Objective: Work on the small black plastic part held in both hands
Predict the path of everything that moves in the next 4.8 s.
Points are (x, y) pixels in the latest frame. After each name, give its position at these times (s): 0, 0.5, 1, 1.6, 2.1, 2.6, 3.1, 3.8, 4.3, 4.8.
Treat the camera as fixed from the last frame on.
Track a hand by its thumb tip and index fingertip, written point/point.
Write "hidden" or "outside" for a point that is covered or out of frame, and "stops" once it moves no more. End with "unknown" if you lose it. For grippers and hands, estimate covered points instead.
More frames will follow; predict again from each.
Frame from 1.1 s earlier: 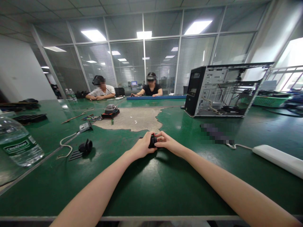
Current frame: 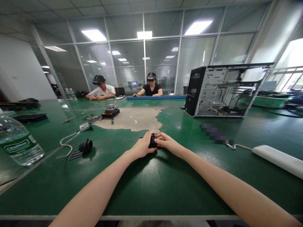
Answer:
small black plastic bracket part: (152, 142) (152, 142) (153, 141) (154, 138) (154, 137) (149, 138) (151, 137) (153, 137) (154, 135) (153, 135)
left hand: (156, 149)/(156, 135) (156, 149)/(156, 135) (156, 148)/(156, 134) (156, 146)/(158, 132) (157, 143)/(158, 130) (153, 145)/(153, 131) (153, 144)/(154, 131) (155, 144)/(156, 132) (156, 142)/(158, 128) (156, 142)/(157, 128)
right hand: (155, 140)/(156, 139) (155, 139)/(156, 138) (156, 137)/(157, 137) (157, 141)/(159, 135) (156, 137)/(157, 134) (151, 132)/(153, 135) (153, 134)/(152, 134) (154, 137)/(157, 134) (157, 136)/(159, 132) (157, 133)/(156, 131)

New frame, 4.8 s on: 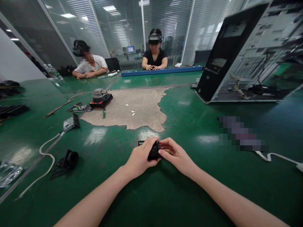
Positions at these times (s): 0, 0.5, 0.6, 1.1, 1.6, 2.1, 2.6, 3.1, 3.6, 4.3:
small black plastic bracket part: (154, 151) (154, 150) (154, 151) (153, 157) (153, 154) stops
left hand: (157, 159)/(160, 140) (156, 158)/(159, 140) (157, 160)/(160, 142) (156, 163)/(158, 145) stops
right hand: (160, 151)/(158, 145) (160, 154)/(159, 147) (160, 157)/(159, 150) (159, 164)/(159, 155) (158, 164)/(159, 151) (157, 162)/(159, 151) (156, 162)/(158, 150) (156, 161)/(157, 150) (156, 159)/(157, 149) (157, 162)/(158, 151)

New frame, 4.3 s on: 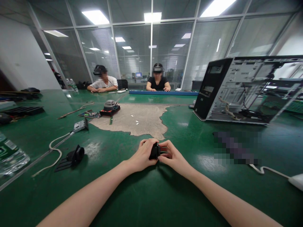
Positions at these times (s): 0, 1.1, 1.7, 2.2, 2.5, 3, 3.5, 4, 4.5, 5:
right hand: (159, 156)/(160, 148) (159, 157)/(160, 148) (159, 155)/(161, 149) (159, 156)/(161, 149) (159, 153)/(160, 146) (159, 154)/(160, 147) (160, 153)/(160, 148) (158, 152)/(158, 146) (157, 154)/(157, 147) (159, 149)/(157, 147)

